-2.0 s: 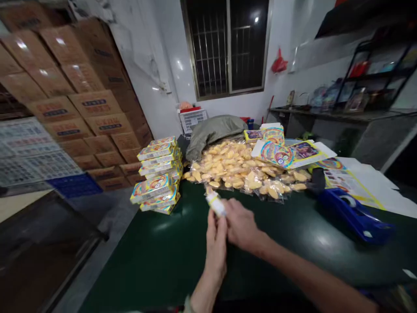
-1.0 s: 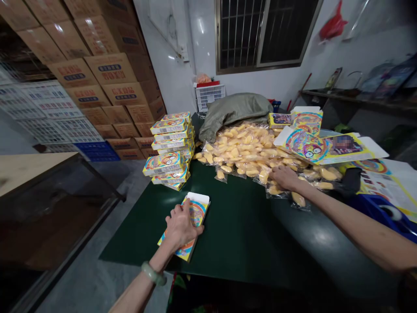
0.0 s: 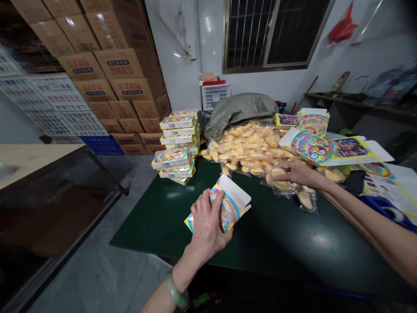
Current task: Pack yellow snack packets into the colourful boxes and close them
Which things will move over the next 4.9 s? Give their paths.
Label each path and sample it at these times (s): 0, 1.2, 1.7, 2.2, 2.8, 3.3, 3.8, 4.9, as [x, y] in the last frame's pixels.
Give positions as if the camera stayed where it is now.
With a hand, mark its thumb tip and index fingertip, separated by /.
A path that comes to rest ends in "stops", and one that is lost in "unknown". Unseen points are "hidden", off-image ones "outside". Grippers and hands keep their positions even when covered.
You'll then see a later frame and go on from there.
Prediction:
colourful snack box: [222, 207] [222, 205] [224, 208] [234, 209] [230, 214] [225, 209] [214, 211] [211, 218]
yellow snack packets in clear wrap: [305, 199] [305, 199] [299, 197] [298, 196] [282, 216] [244, 192] [222, 192] hidden
left hand: [227, 226]/[223, 192] [231, 218]/[214, 193] [232, 219]/[212, 195] [237, 225]/[230, 195] [229, 230]/[236, 203] [231, 224]/[219, 195] [225, 221]/[209, 196] [198, 202]/[190, 200]
right hand: [271, 173]/[281, 176] [244, 205]/[237, 191] [292, 192]/[301, 198] [300, 201]/[303, 202] [292, 216]/[291, 215] [248, 191]/[250, 191] [229, 190]/[230, 195] [236, 203]/[231, 197]

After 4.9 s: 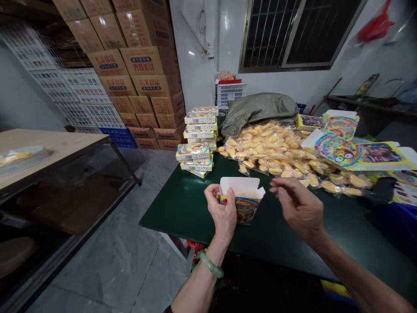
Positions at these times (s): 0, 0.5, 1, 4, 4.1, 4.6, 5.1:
colourful snack box: [241, 203] [243, 202] [243, 202] [246, 194] [243, 195] [237, 194] [235, 195]
left hand: [229, 188]/[220, 186] [222, 190]/[225, 186] [227, 194]/[234, 191] [239, 194]/[237, 190] [239, 194]/[236, 191] [237, 196]/[231, 192] [236, 197]/[231, 192]
right hand: [269, 191]/[263, 185] [254, 191]/[252, 187] [257, 190]/[251, 189] unknown

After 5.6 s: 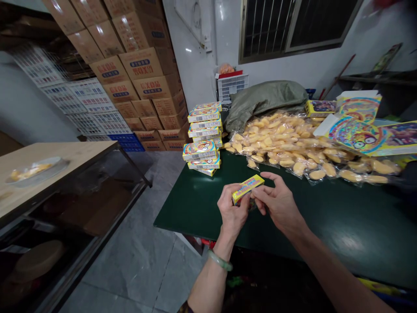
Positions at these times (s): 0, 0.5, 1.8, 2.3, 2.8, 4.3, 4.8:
colourful snack box: [248, 190] [247, 190] [197, 144] stops
colourful snack box: [352, 133] [352, 133] [352, 133] [338, 142] [322, 151] [248, 184] [262, 197]
yellow snack packets in clear wrap: hidden hidden hidden hidden hidden [322, 171] [308, 191]
right hand: [252, 188]/[262, 176] [241, 182]/[258, 176] [398, 205]/[397, 203] unknown

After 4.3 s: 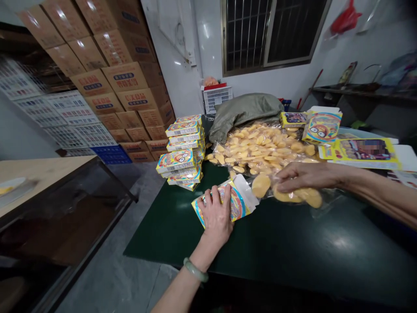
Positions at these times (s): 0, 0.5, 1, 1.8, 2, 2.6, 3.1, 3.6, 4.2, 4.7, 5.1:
colourful snack box: [225, 202] [239, 215] [232, 217] [236, 214] [235, 215] [240, 218] [243, 207] [234, 204] [225, 215] [234, 210] [239, 207]
yellow snack packets in clear wrap: [287, 190] [276, 211] [275, 210] [273, 208] [270, 210] [285, 222] [256, 188] [237, 192] [223, 211] [233, 198] hidden
yellow snack packet in clear wrap: hidden hidden hidden hidden hidden hidden hidden hidden [294, 185] [277, 187] [254, 189]
left hand: [230, 216]/[228, 185] [243, 231]/[243, 195] [239, 232]/[236, 197] [243, 232]/[238, 198] [243, 232]/[235, 198] [249, 232]/[242, 204] [253, 218]/[226, 194] [247, 215]/[220, 195] [242, 225]/[203, 208] [244, 221]/[216, 203] [246, 218]/[226, 197]
right hand: [274, 191]/[289, 192] [272, 204]/[282, 204] unknown

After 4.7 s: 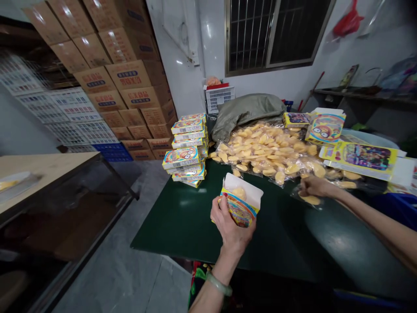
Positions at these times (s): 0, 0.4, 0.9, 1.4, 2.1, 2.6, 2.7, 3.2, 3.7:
colourful snack box: [240, 203] [245, 202] [238, 208] [225, 219] [230, 213] [229, 214] [229, 214] [229, 213] [232, 212]
yellow snack packet in clear wrap: [282, 182] [262, 182] hidden hidden hidden hidden hidden hidden hidden
left hand: [250, 215]/[224, 196] [252, 212]/[233, 191] [250, 217]/[230, 203] [212, 200]/[201, 198] [215, 199]/[214, 193] [218, 205]/[222, 202] [221, 205]/[223, 200] [223, 200]/[225, 202] [223, 214]/[227, 204]

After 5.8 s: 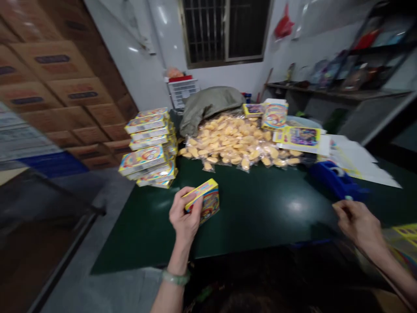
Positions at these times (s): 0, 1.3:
left hand: [199, 200]/[196, 198] [195, 208]/[194, 207]
right hand: [327, 204]/[332, 211] [196, 192]/[205, 195]

